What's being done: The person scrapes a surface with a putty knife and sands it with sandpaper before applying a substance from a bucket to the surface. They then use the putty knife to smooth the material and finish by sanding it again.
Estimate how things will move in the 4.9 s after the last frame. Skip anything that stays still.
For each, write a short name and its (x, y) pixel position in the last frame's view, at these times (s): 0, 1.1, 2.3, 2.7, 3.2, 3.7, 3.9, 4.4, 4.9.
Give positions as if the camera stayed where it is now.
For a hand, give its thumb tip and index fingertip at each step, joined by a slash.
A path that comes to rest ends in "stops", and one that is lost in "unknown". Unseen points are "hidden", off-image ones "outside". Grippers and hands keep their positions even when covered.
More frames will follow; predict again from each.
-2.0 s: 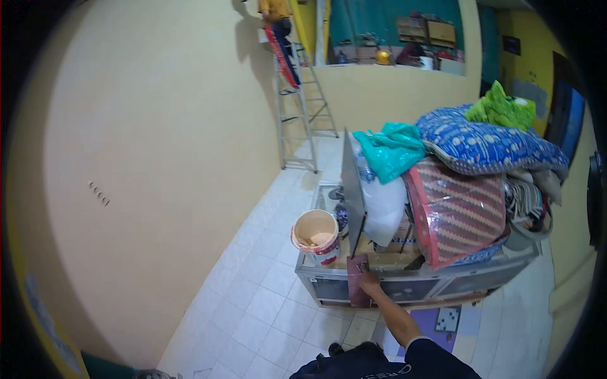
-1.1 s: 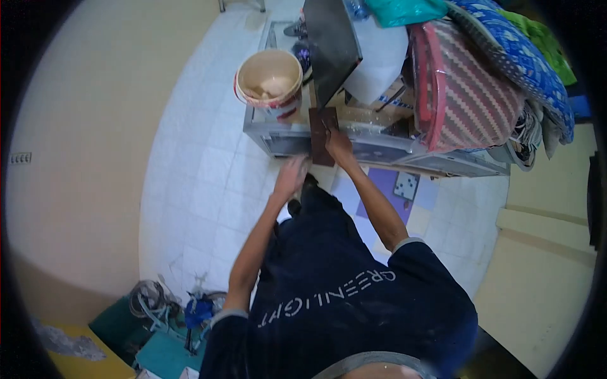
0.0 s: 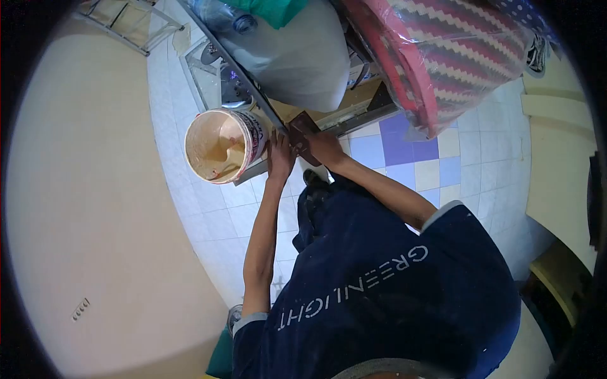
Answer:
right hand: (311, 145)/(305, 130) (309, 148)/(309, 132) (309, 150)/(310, 131) (311, 152)/(313, 139) (309, 154)/(311, 139) (311, 151)/(310, 134) (309, 148)/(308, 131) (306, 154)/(308, 141) (306, 152)/(310, 141)

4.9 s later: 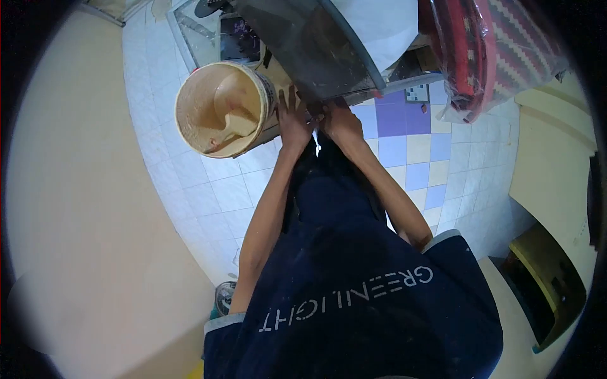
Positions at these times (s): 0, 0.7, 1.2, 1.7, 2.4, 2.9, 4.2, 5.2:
putty knife with black handle: hidden hidden hidden hidden (339, 123) (338, 116) (347, 121) (351, 121)
right hand: (324, 119)/(327, 108) (328, 120)/(330, 107) (331, 125)/(331, 104) (326, 122)/(327, 104) (339, 119)/(336, 126) (335, 112)/(339, 107) (341, 109)/(348, 128) (344, 110)/(353, 130)

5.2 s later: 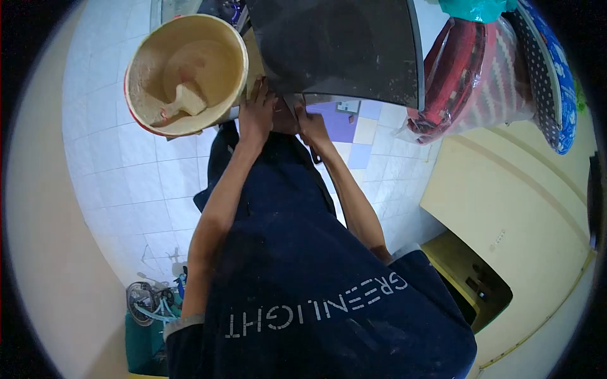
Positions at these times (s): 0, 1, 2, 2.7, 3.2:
putty knife with black handle: (302, 120) (304, 116) (310, 114) stops
left hand: (273, 102)/(269, 91) (273, 108)/(272, 88) (281, 111)/(275, 89) stops
right hand: (297, 107)/(301, 130) (298, 103)/(302, 125) (301, 105)/(310, 120) stops

